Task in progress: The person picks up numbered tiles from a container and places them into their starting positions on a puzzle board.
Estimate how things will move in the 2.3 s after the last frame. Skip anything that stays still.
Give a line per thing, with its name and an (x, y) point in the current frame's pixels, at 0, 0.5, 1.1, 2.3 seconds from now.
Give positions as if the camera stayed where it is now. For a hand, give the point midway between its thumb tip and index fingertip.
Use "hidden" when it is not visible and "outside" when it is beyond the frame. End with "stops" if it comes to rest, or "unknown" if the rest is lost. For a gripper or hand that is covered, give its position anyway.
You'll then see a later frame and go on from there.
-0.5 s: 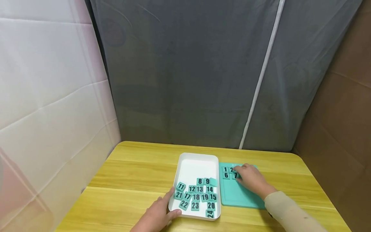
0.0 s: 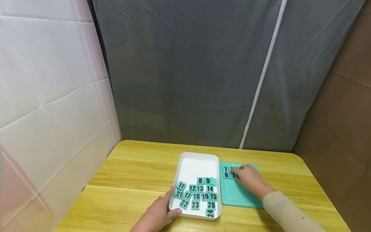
right hand: (224, 174) (224, 174) (195, 182) (192, 173)

